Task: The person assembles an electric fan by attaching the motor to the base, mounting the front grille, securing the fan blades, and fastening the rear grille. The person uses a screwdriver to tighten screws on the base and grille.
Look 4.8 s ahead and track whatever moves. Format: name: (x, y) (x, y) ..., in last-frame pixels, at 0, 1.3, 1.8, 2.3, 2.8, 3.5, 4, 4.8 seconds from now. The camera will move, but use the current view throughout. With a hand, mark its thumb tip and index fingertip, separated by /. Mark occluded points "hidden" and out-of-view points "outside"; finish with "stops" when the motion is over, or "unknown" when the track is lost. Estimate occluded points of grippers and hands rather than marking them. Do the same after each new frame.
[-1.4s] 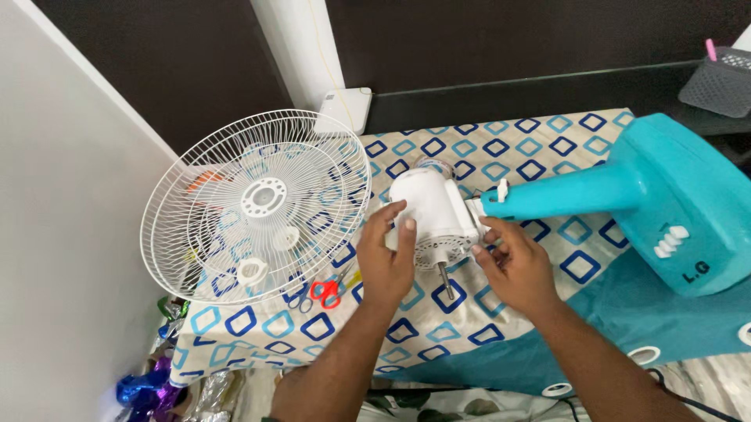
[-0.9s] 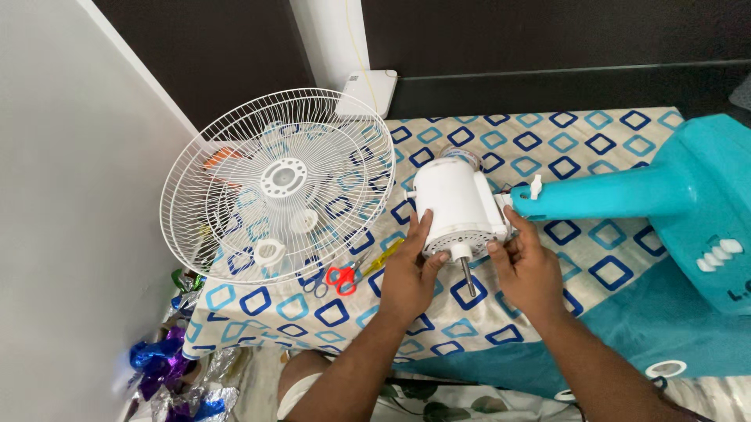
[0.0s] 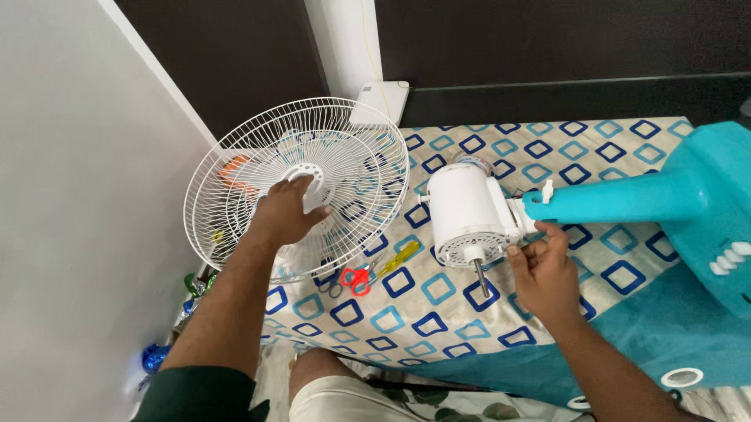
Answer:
white wire rear fan grille: (303, 183) (294, 164) (370, 126) (489, 144) (514, 127) (511, 130) (557, 105) (639, 103)
white plastic ring lock nut: hidden (289, 249) (356, 252) (473, 278) (481, 250) (277, 247) (290, 247) (290, 247)
teal fan stand with white motor: (622, 200) (615, 204) (621, 199) (621, 199) (621, 199) (621, 199) (628, 203) (648, 194)
left hand: (333, 212)/(310, 174) (328, 220)/(305, 167) (405, 220)/(387, 138) (479, 236)/(503, 156) (480, 268)/(465, 223) (291, 258)/(267, 243) (467, 295)/(493, 271) (480, 227)/(489, 225)
right hand: (510, 251)/(539, 228) (508, 250)/(535, 229) (564, 237)/(548, 221) (561, 275)/(563, 232) (560, 261)/(575, 218) (579, 257)/(582, 219) (637, 255)/(630, 214) (744, 273)/(735, 227)

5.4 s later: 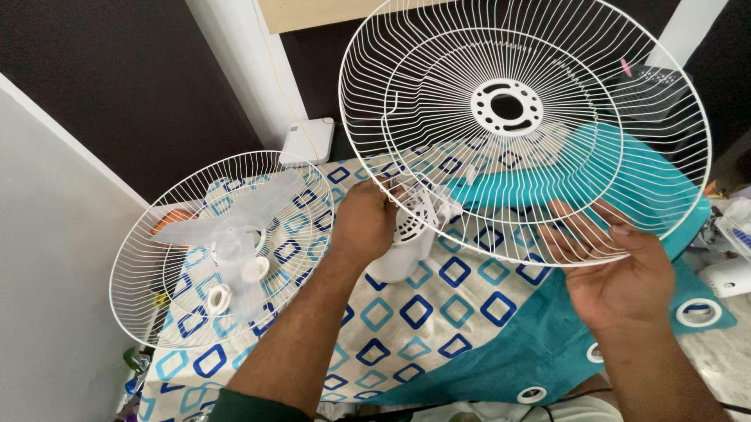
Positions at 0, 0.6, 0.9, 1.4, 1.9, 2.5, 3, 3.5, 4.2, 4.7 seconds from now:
white wire rear fan grille: (507, 108) (401, 131) (372, 178) (369, 188) (366, 185) (368, 183) (369, 184) (366, 175) (379, 204) (383, 201)
teal fan stand with white motor: (542, 185) (532, 189) (527, 187) (527, 187) (526, 183) (535, 220) (538, 217) (536, 215) (529, 212) (532, 223)
left hand: (401, 194)/(399, 196) (364, 198)/(352, 175) (241, 229)/(281, 196) (202, 256)/(251, 220) (241, 270)/(259, 224) (245, 269)/(259, 223) (242, 265)/(260, 225) (223, 268)/(249, 216) (226, 253)/(258, 218) (226, 214)/(174, 198)
right hand: (617, 224)/(591, 200) (548, 215)/(510, 203) (515, 236)/(486, 221) (511, 233)/(481, 227) (618, 242)/(705, 247) (656, 187)/(700, 175) (636, 196)/(668, 185) (629, 190)/(672, 185) (631, 206)/(676, 190) (464, 252)/(468, 201)

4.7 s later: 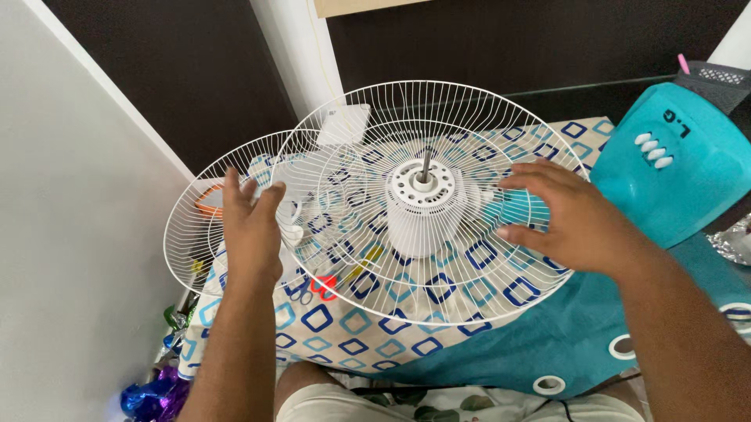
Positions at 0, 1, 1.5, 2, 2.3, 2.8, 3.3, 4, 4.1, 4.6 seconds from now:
left hand: (278, 184)/(232, 168) (412, 219)/(414, 173) (403, 227)/(388, 191) (392, 231)/(414, 174) (393, 229)/(415, 161) (300, 189)/(272, 134) (277, 180)/(285, 157) (276, 185)/(278, 164) (277, 181)/(282, 159) (276, 172)/(281, 144)
right hand: (500, 238)/(507, 189) (445, 235)/(449, 173) (441, 237)/(454, 175) (465, 214)/(475, 172) (548, 172)/(581, 160) (570, 170)/(563, 172) (561, 178)/(556, 180) (567, 176)/(560, 177) (566, 180)/(560, 181) (567, 182)/(560, 185)

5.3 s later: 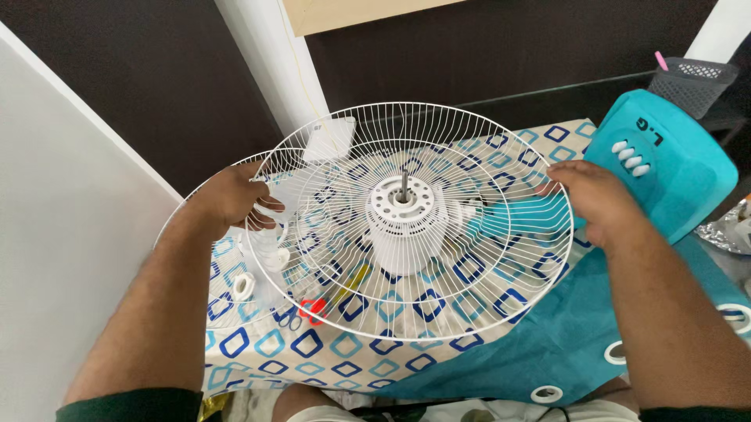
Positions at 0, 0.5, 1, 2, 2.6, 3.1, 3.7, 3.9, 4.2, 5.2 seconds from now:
white plastic ring lock nut: (242, 286) (242, 286) (242, 286) (242, 286) (242, 286) (242, 286) (242, 286) (247, 285) (263, 275) (346, 158)
left hand: (263, 191)/(275, 167) (269, 176)/(277, 174) (270, 159)/(278, 160) (269, 173)/(276, 164) (273, 168)/(278, 161) (249, 172)/(252, 164) (220, 269)/(216, 258) (249, 281)/(239, 261) (270, 291)/(262, 259) (354, 180)/(351, 136)
right hand: (550, 169)/(542, 173) (555, 168)/(543, 173) (551, 175)/(541, 180) (553, 168)/(547, 174) (552, 180)/(545, 163) (535, 168)/(540, 156) (344, 267)/(346, 220) (284, 331)/(281, 284) (289, 345)/(284, 299) (448, 184)/(444, 139)

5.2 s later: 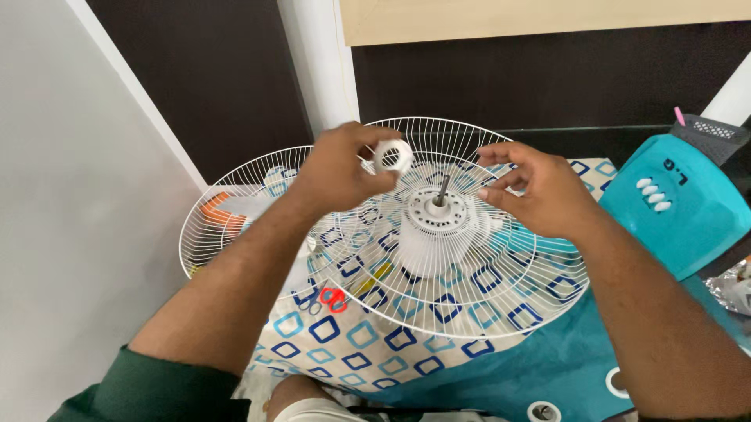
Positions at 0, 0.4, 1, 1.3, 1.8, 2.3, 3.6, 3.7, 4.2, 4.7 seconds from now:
white wire rear fan grille: (439, 210) (439, 210) (434, 216) (436, 217) (439, 219) stops
white plastic ring lock nut: (393, 157) (445, 178) (435, 204) (437, 204) (439, 210) stops
left hand: (394, 180)/(397, 139) (438, 205)/(445, 172) (419, 246)/(420, 214) (419, 247)/(418, 190) (427, 254)/(423, 176) (427, 263)/(422, 187) (424, 256)/(422, 188) (425, 257)/(419, 183) (425, 256)/(422, 190) (427, 255)/(428, 192)
right hand: (481, 195)/(482, 153) (456, 181)/(452, 164) (436, 217)/(431, 193) (433, 225)/(437, 189) (432, 233)/(441, 194) (432, 242)/(447, 197) (439, 238)/(441, 198) (438, 237)/(436, 197) (426, 237)/(451, 200) (423, 237)/(454, 203)

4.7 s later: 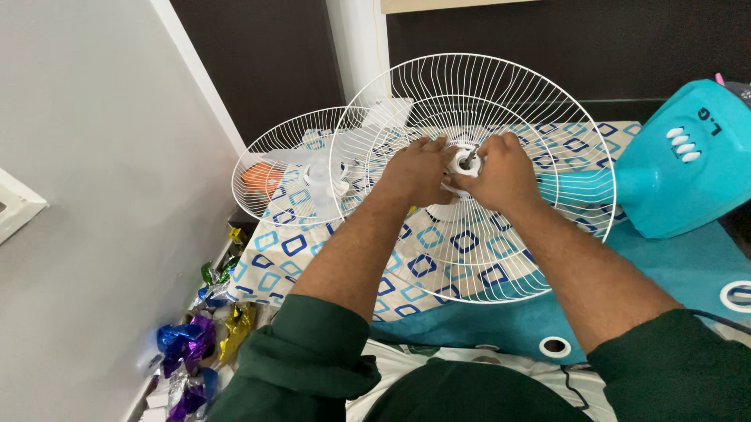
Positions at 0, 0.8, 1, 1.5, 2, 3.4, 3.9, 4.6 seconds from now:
right hand: (450, 187)/(480, 157) (456, 184)/(487, 179) (458, 184)/(483, 181) (456, 192)/(487, 166) (459, 182)/(477, 175) (465, 192)/(475, 148) (453, 176)/(485, 169) (449, 187)/(481, 171)

